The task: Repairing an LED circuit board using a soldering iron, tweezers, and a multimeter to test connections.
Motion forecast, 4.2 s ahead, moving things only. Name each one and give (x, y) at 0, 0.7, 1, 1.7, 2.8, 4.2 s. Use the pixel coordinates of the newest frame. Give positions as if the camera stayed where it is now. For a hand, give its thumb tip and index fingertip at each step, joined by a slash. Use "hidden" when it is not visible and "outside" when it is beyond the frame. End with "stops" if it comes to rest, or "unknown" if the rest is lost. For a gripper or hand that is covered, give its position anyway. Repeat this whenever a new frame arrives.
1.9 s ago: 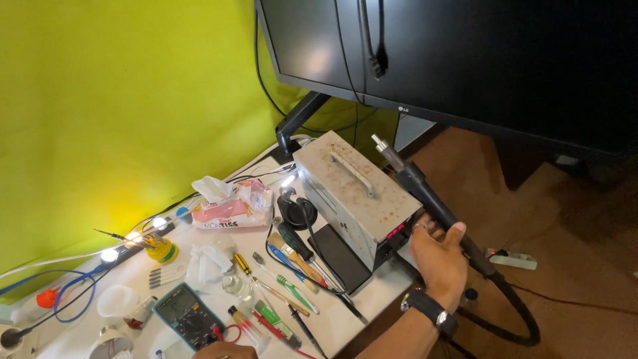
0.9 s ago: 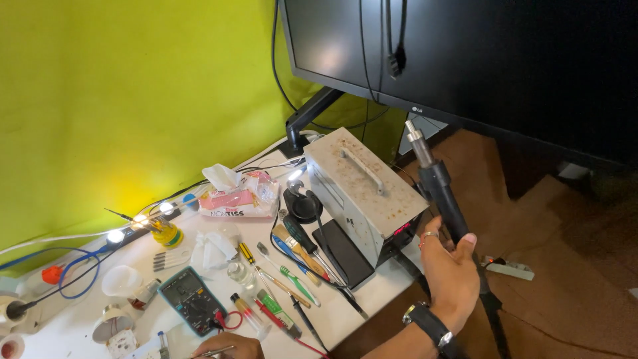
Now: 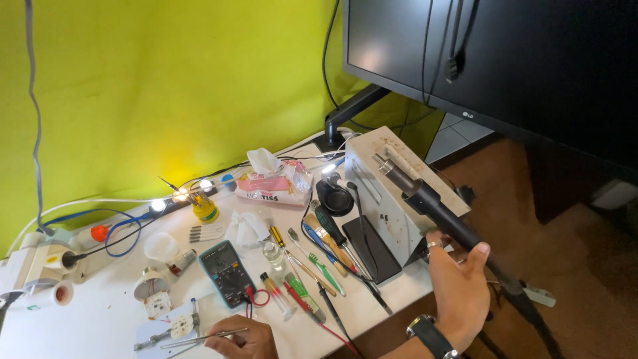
black hot air gun: (442, 213) (423, 226) (422, 227) (495, 208) (483, 207) (469, 233)
metal tweezers: (206, 337) (190, 354) (188, 357) (211, 338) (227, 328) outside
left hand: (480, 243)/(462, 236) (463, 262)/(444, 248) (463, 264)/(445, 251) (526, 247)/(506, 232) (504, 239)/(481, 226) (497, 281)/(476, 260)
right hand: (207, 338)/(208, 334) (193, 357)/(193, 352) (189, 358)/(191, 354) (213, 338)/(213, 333) (228, 328)/(228, 322) outside/(205, 358)

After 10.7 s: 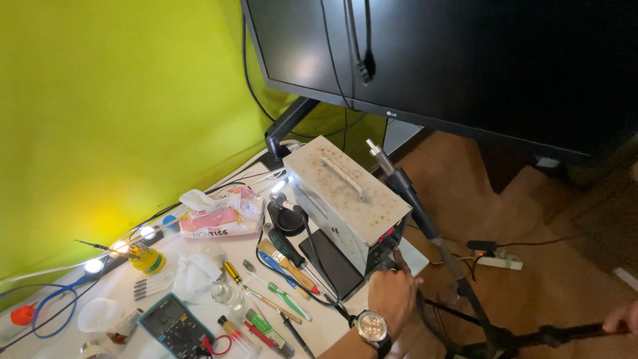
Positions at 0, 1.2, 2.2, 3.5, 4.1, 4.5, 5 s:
left hand: (418, 284)/(402, 278) outside outside outside outside outside outside

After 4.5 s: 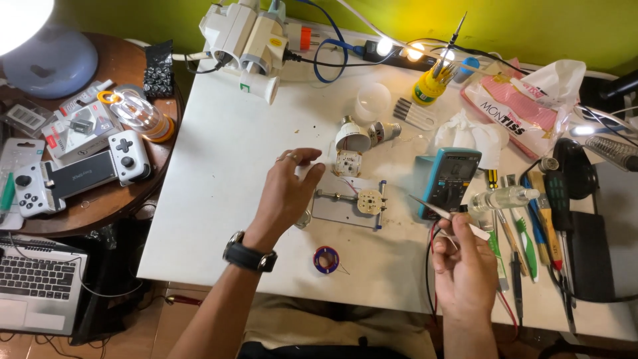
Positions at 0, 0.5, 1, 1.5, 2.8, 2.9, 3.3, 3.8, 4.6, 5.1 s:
metal tweezers: (447, 215) (434, 213) (431, 211) (438, 215) (412, 222) (410, 222) (401, 215) (396, 212) (387, 220) (367, 220)
opened white LED bulb with attached board: (351, 147) (352, 146) (353, 147) (324, 173) (313, 170) (310, 170) (325, 176) (326, 177) stops
left hand: (320, 165)/(320, 154) (337, 152)/(332, 152) (336, 155)/(332, 165) (309, 180)/(307, 171) (294, 189)/(292, 181) (291, 186)/(289, 178) (296, 186)/(298, 183) (300, 197)/(304, 182) (305, 196)/(309, 180) (307, 198)/(309, 181)
right hand: (461, 218)/(453, 221) (438, 215)/(433, 215) (443, 213)/(435, 218) (454, 222)/(445, 231) (432, 230)/(431, 235) (430, 229)/(430, 236) (421, 221)/(421, 228) (412, 217)/(415, 226) (388, 223)/(390, 221) (363, 222)/(366, 216)

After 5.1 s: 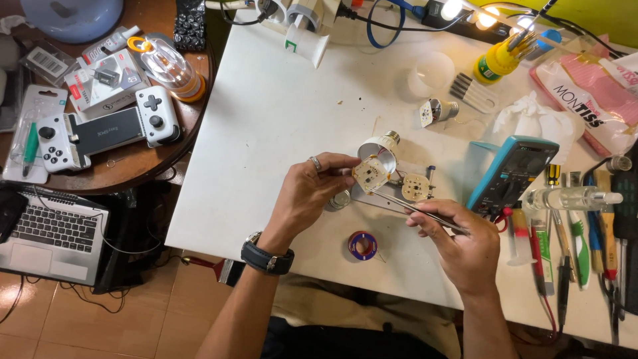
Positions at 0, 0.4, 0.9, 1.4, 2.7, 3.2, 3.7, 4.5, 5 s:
metal tweezers: (423, 213) (421, 209) (421, 208) (420, 208) (448, 233) (416, 233) (403, 228) (411, 234) (411, 234)
opened white LED bulb with attached board: (376, 162) (375, 162) (374, 162) (374, 162) (364, 140) (344, 131) stops
left hand: (354, 182)/(358, 163) (355, 185)/(357, 163) (355, 185)/(357, 163) (356, 184)/(357, 163) (341, 167)/(345, 149) (319, 162)/(322, 147) (321, 167)/(325, 149) (330, 164)/(334, 150) (381, 186)/(389, 182)
right hand: (419, 215)/(421, 208) (415, 210)/(421, 206) (415, 212)/(420, 205) (415, 211)/(421, 203) (452, 243)/(455, 234) (419, 243)/(427, 237) (408, 242)/(417, 233) (427, 213)/(448, 183) (441, 223)/(457, 192)

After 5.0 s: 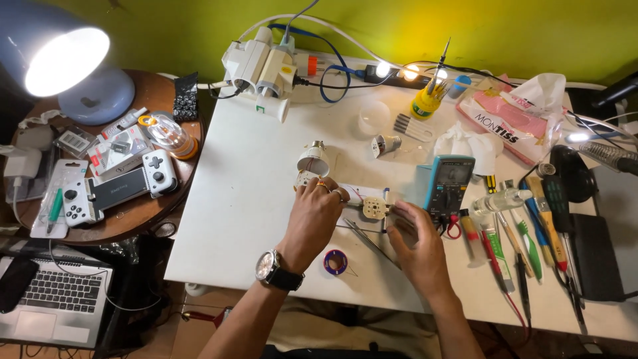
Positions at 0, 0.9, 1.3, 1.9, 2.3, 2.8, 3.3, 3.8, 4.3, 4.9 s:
opened white LED bulb with attached board: (312, 167) (312, 167) (312, 167) (312, 167) (312, 167) (312, 167) (312, 167) (312, 167) (312, 165) (328, 162)
round LED circuit board: (374, 208) (374, 208) (374, 208) (374, 208) (374, 208) (374, 208) (374, 207) (375, 177) (359, 167) (359, 167)
left hand: (340, 206)/(347, 202) (333, 208)/(345, 206) (331, 214)/(340, 209) (332, 213)/(344, 206) (352, 211)/(355, 202) (359, 211)/(361, 204) (352, 209)/(355, 206) (350, 210)/(353, 192) (300, 166)/(302, 150) (311, 154)/(311, 150)
right hand: (390, 229)/(401, 203) (384, 237)/(405, 195) (375, 235)/(399, 173) (369, 235)/(396, 177) (370, 232)/(393, 180) (377, 226)/(386, 191) (376, 222)/(385, 198) (375, 193)/(389, 172) (380, 200)/(394, 177) (348, 212)/(358, 188)

